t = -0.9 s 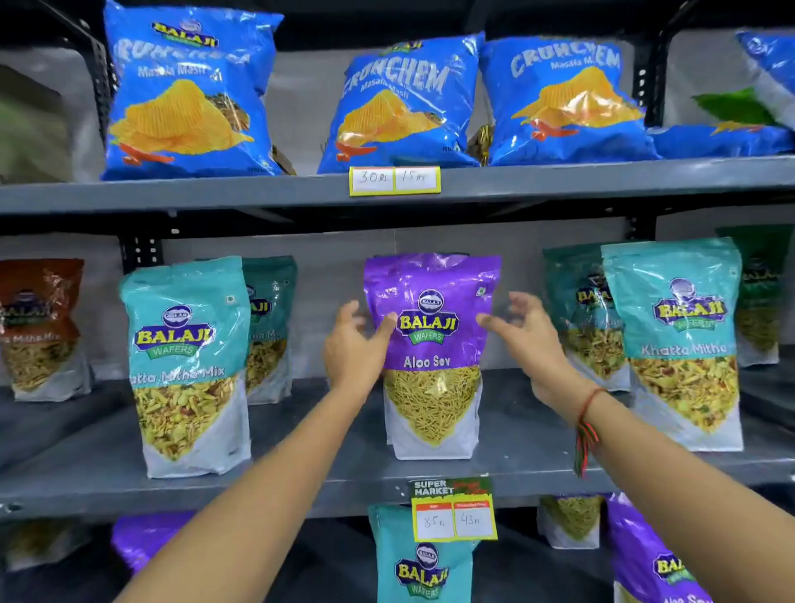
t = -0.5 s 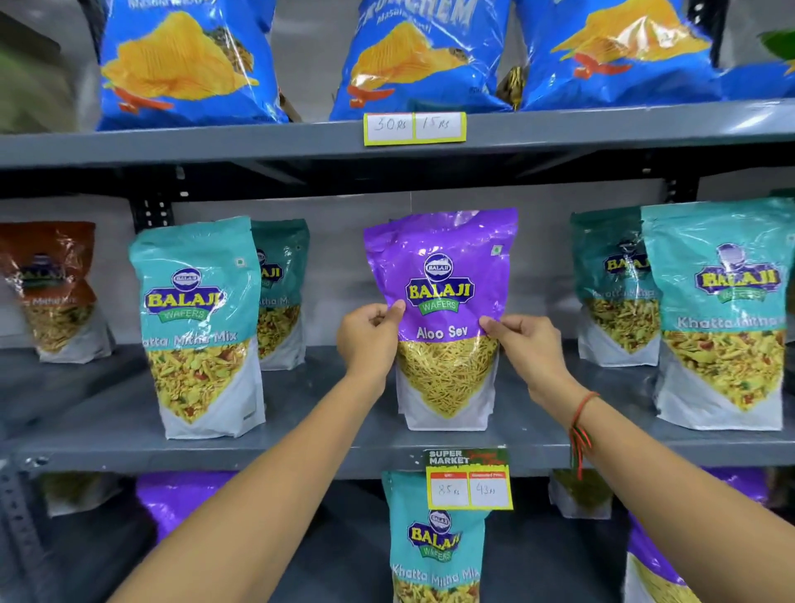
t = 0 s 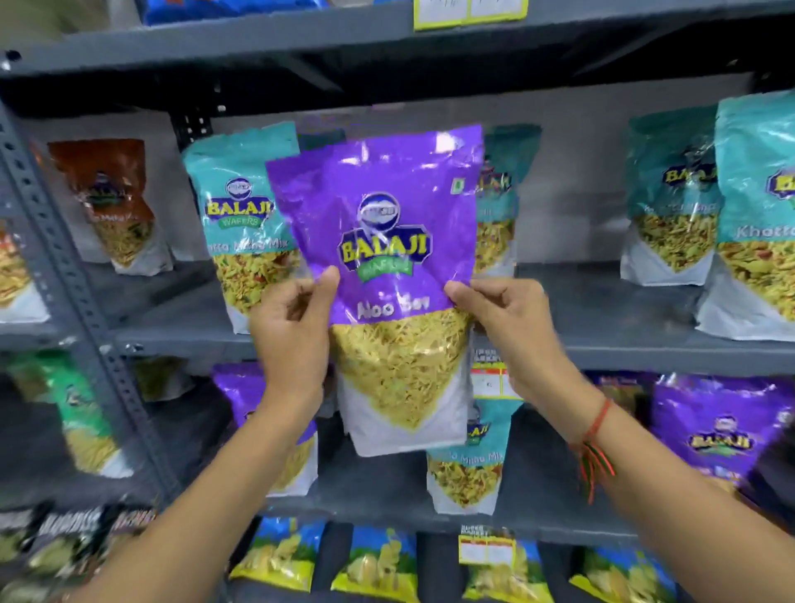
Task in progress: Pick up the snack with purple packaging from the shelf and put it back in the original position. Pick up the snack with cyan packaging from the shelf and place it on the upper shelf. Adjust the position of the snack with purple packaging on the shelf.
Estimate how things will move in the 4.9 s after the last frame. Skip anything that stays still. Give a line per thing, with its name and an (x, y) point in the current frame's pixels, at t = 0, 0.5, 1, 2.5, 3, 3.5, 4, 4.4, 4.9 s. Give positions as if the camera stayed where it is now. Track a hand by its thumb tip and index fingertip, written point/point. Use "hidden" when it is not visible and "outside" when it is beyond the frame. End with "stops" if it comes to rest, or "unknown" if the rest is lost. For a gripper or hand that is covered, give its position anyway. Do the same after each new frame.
purple Balaji Aloo Sev pouch: (391, 296) (358, 449) (365, 441) (379, 421) stops
cyan Balaji Khatta Mitha Mix pouch: (470, 450) (470, 450) (470, 450) (476, 382) (465, 239) (466, 241) (486, 237) (498, 235) (504, 227)
left hand: (328, 269)/(332, 295) (319, 435)/(321, 456) (335, 438)/(340, 439) (425, 372)/(430, 388) (423, 215)/(422, 241) (451, 294)/(421, 262) (471, 311)/(446, 286) (480, 312)/(451, 285) (335, 412)/(332, 405)
right hand: (446, 283)/(455, 316) (381, 443)/(402, 467) (395, 447)/(389, 445) (546, 369)/(538, 383) (518, 221)/(514, 245) (495, 297)/(515, 263) (499, 316)/(512, 278) (510, 315)/(535, 271) (438, 446)/(444, 423)

